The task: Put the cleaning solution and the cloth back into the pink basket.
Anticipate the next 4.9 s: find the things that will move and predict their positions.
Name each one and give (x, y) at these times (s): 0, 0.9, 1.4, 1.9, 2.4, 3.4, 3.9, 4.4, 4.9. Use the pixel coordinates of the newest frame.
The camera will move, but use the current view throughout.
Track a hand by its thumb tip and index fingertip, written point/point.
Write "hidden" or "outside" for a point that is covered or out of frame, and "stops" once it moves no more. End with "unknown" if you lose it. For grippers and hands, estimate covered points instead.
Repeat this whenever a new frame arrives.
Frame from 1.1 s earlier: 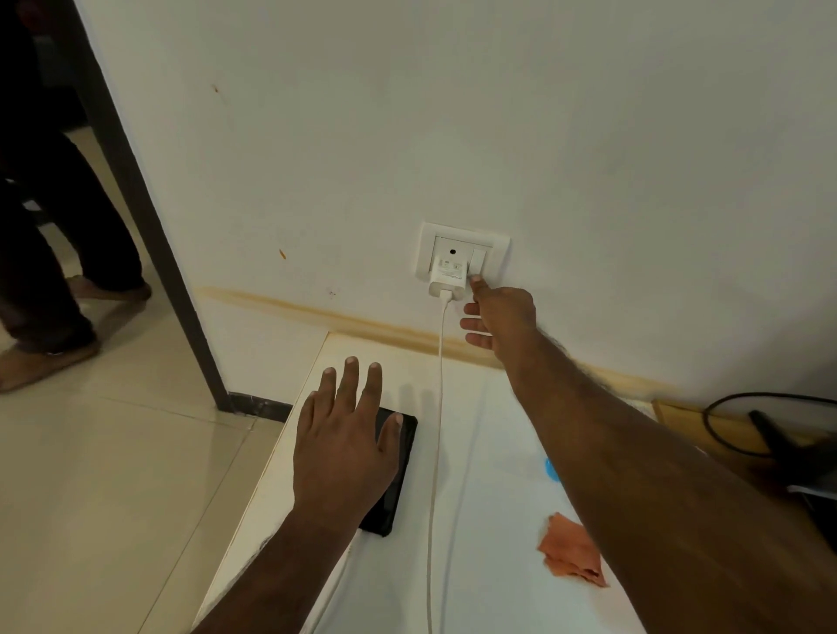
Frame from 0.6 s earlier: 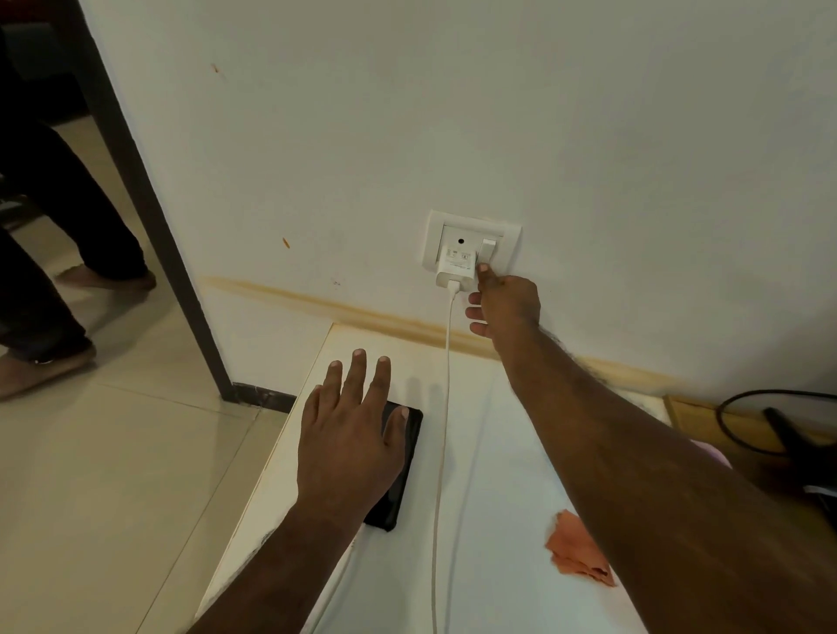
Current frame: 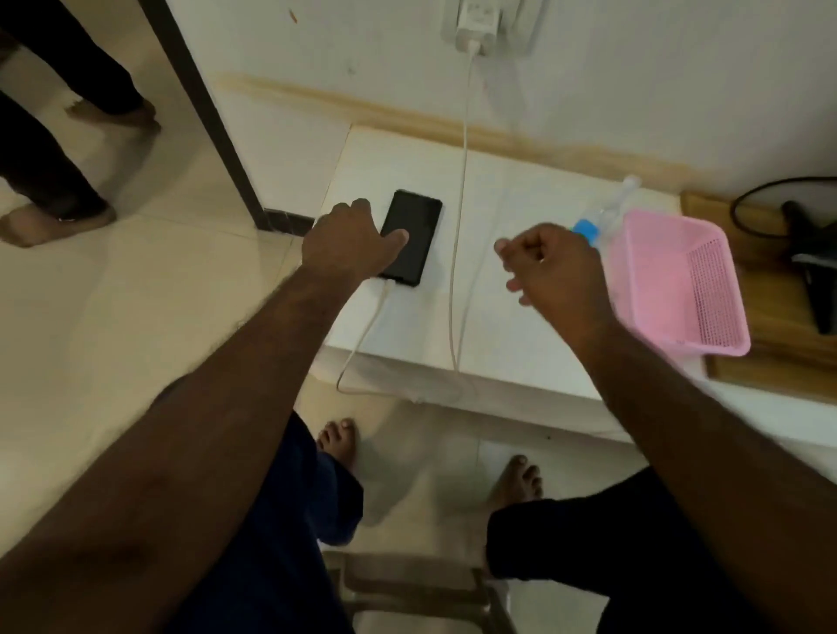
black smartphone: (411, 237) (379, 213) (359, 210) (357, 215) (359, 217) (368, 184) (374, 217) stops
white charging cable: (452, 314) (502, 247) (498, 184) (490, 222) (534, 239) (534, 259) stops
spray bottle of blue cleaning solution: (602, 218) (602, 218) (602, 218) (602, 218) (602, 218) (602, 218) (602, 218) (600, 220) (697, 173)
left hand: (403, 233)/(359, 216) (407, 246)/(367, 247) (390, 242)/(335, 234) (398, 248)/(328, 229) (404, 248)/(329, 220) (438, 224)/(382, 202) (551, 299)/(532, 246) (569, 295)/(549, 242) (565, 290)/(538, 238)
right hand: (503, 236)/(513, 257) (507, 247)/(509, 247) (515, 178)/(516, 170) (506, 219)/(506, 208) (526, 326)/(513, 319) (546, 320)/(550, 311) (612, 268)/(625, 253) (588, 212)/(614, 202) (688, 162)/(706, 165)

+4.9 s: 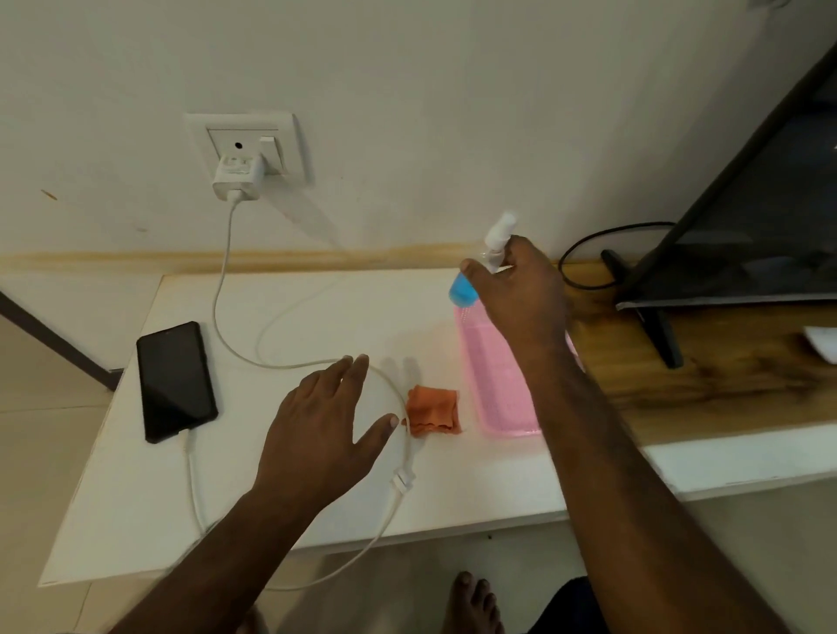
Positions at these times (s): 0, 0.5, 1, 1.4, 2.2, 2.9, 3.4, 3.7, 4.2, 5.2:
spray bottle of blue cleaning solution: (481, 265) (487, 312) (483, 312) (480, 310) (480, 310) (480, 310) (480, 310) (475, 313) (457, 269) (459, 249)
orange cloth: (433, 410) (433, 410) (433, 410) (433, 410) (438, 384) (517, 354) (512, 334) (510, 338) (491, 296) (490, 278)
pink plastic basket: (504, 370) (504, 370) (504, 370) (504, 370) (504, 370) (504, 370) (504, 370) (519, 367) (494, 315) (494, 294)
left hand: (392, 415)/(358, 360) (394, 415)/(359, 353) (391, 414)/(354, 355) (379, 412)/(342, 352) (372, 409)/(336, 353) (373, 412)/(336, 359) (376, 411)/(339, 352) (368, 419)/(331, 351) (372, 427)/(339, 366) (372, 453)/(348, 391)
right hand: (469, 258)/(491, 254) (477, 308)/(495, 299) (477, 313)/(512, 288) (425, 379)/(418, 357) (432, 369)/(441, 361) (498, 356)/(505, 332) (558, 332)/(563, 329) (563, 381)/(576, 381) (539, 326)/(546, 322) (537, 307)/(552, 308)

